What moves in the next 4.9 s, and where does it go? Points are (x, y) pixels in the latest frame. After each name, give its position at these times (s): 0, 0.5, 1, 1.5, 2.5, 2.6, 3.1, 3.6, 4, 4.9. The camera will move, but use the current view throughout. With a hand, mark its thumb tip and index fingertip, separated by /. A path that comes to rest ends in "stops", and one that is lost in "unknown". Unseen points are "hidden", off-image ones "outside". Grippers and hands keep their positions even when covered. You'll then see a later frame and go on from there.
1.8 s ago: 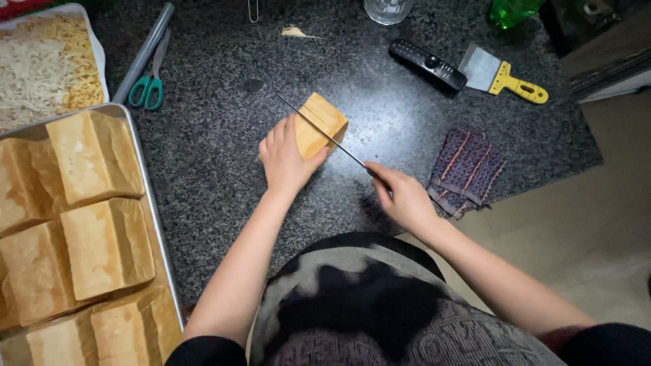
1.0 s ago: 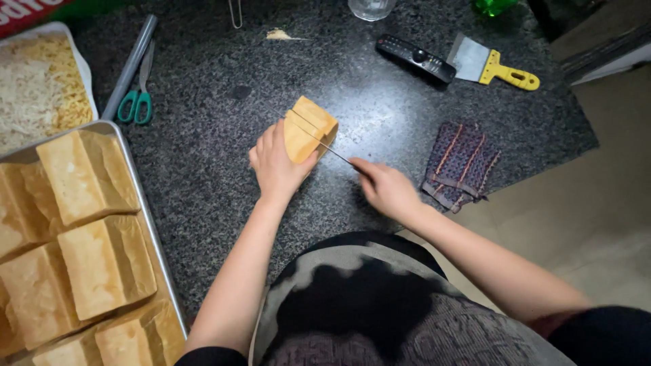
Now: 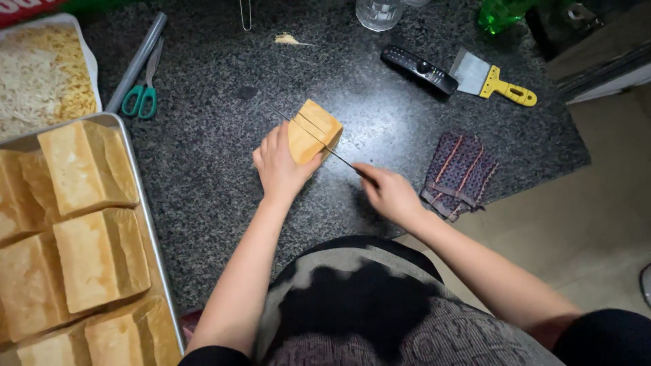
long bread knife with dark handle: (331, 150) (310, 135) (327, 148) (346, 164) (317, 140) (318, 141) (333, 153) (321, 145) (337, 157) (352, 170)
right hand: (363, 181)/(356, 166) (343, 166)/(335, 151) (359, 180)/(352, 165) (377, 195)/(371, 179) (348, 172)/(346, 156) (350, 172)/(346, 157) (365, 184)/(364, 171) (352, 177)/(351, 164) (372, 192)/(371, 179) (385, 205)/(381, 188)

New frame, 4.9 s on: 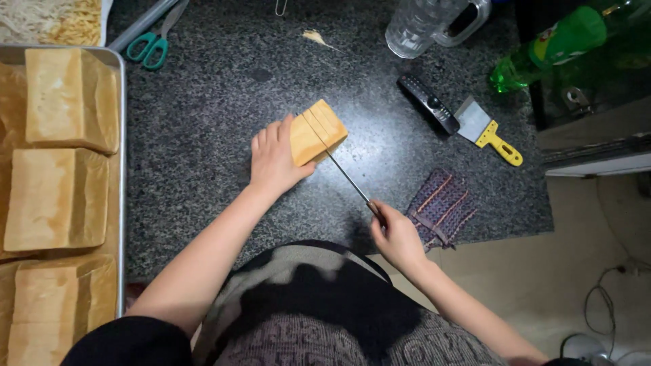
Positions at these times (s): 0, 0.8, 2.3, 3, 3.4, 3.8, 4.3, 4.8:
long bread knife with dark handle: (348, 178) (331, 156) (341, 168) (352, 179) (328, 149) (346, 173) (326, 148) (349, 177)
right hand: (373, 218)/(371, 201) (355, 194)/(354, 179) (364, 203)/(362, 188) (374, 215)/(372, 200) (350, 184)/(348, 171) (368, 208)/(367, 193) (349, 184)/(347, 171) (374, 212)/(371, 196)

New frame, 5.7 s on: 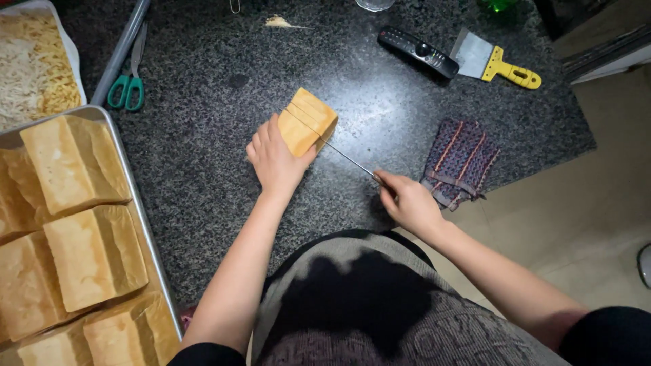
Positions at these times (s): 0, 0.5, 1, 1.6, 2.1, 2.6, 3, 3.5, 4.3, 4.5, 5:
long bread knife with dark handle: (349, 159) (315, 137) (343, 158) (335, 152) (327, 147) (346, 160) (342, 155) (341, 155) (329, 150) (344, 158) (318, 141)
left hand: (313, 150)/(275, 114) (310, 149)/(274, 114) (311, 150)/(274, 115) (311, 150)/(274, 115) (310, 152)/(274, 115) (311, 150)/(273, 115) (306, 157)/(288, 125) (304, 157)/(288, 128) stops
right hand: (382, 190)/(376, 173) (350, 167)/(344, 153) (375, 189)/(369, 173) (365, 181)/(359, 166) (356, 174)/(351, 159) (378, 191)/(373, 177) (372, 183)/(367, 169) (374, 184)/(368, 168) (361, 178)/(354, 162) (378, 190)/(372, 172) (348, 168)/(342, 153)

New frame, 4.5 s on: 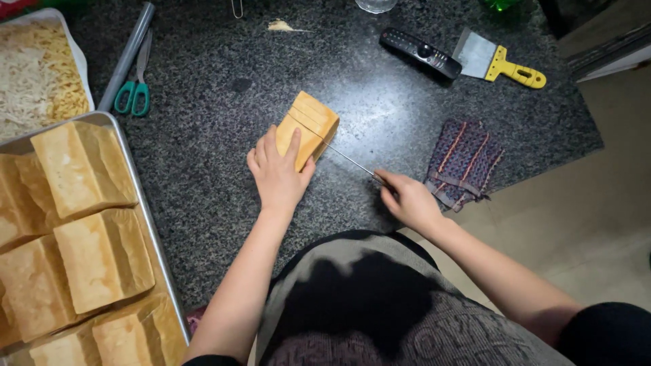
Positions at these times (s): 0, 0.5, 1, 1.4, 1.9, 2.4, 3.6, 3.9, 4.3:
long bread knife with dark handle: (349, 159) (322, 142) (352, 162) (318, 139) (351, 163) (324, 146) (348, 162) (339, 155) (321, 145)
left hand: (309, 159)/(297, 130) (308, 159)/(295, 131) (308, 159)/(290, 130) (311, 159)/(285, 131) stops
right hand: (383, 190)/(377, 172) (352, 168)/(346, 154) (386, 192)/(381, 175) (350, 166)/(343, 151) (385, 194)/(381, 178) (356, 171)/(348, 157) (384, 191)/(376, 174) (371, 184)/(365, 168) (348, 172)/(343, 155)

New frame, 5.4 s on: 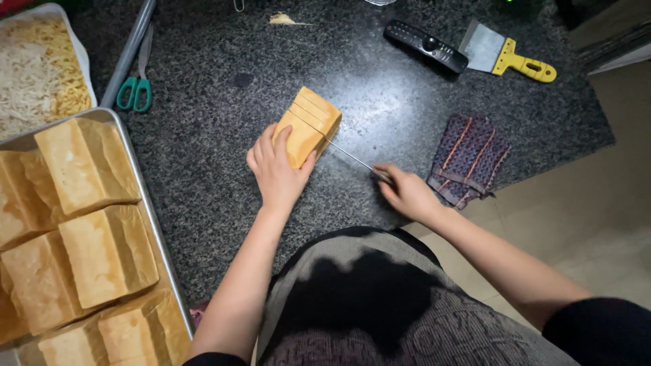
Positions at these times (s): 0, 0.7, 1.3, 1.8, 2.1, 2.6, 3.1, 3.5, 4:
long bread knife with dark handle: (350, 156) (329, 143) (333, 146) (355, 161) (336, 148) (353, 161) (325, 141) (359, 163) (331, 145)
right hand: (381, 185)/(375, 165) (358, 171)/(357, 152) (362, 175)/(361, 160) (387, 191)/(384, 179) (363, 174)/(361, 166) (386, 192)/(382, 179) (355, 171)/(352, 161) (393, 194)/(387, 182) (365, 175)/(361, 165)

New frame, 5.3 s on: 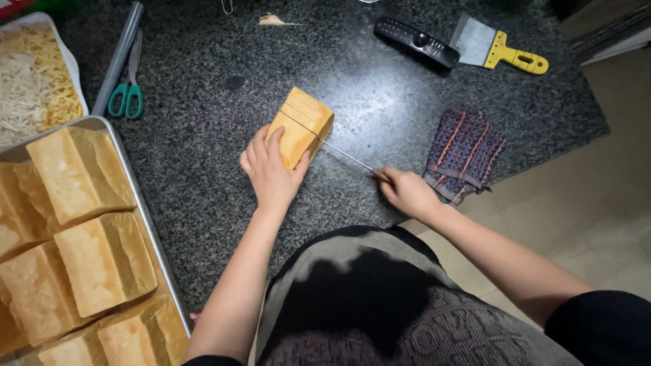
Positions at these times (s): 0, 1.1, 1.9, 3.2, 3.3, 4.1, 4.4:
long bread knife with dark handle: (346, 156) (343, 153) (304, 127) (327, 143) (343, 154) (325, 138) (348, 150)
left hand: (305, 154)/(280, 129) (306, 153)/(280, 128) (304, 154)/(278, 127) (309, 151)/(263, 123) stops
right hand: (383, 184)/(376, 173) (379, 182)/(378, 175) (335, 154)/(335, 144) (358, 171)/(356, 159) (375, 182)/(373, 169) (359, 166)/(358, 155) (383, 181)/(382, 169)

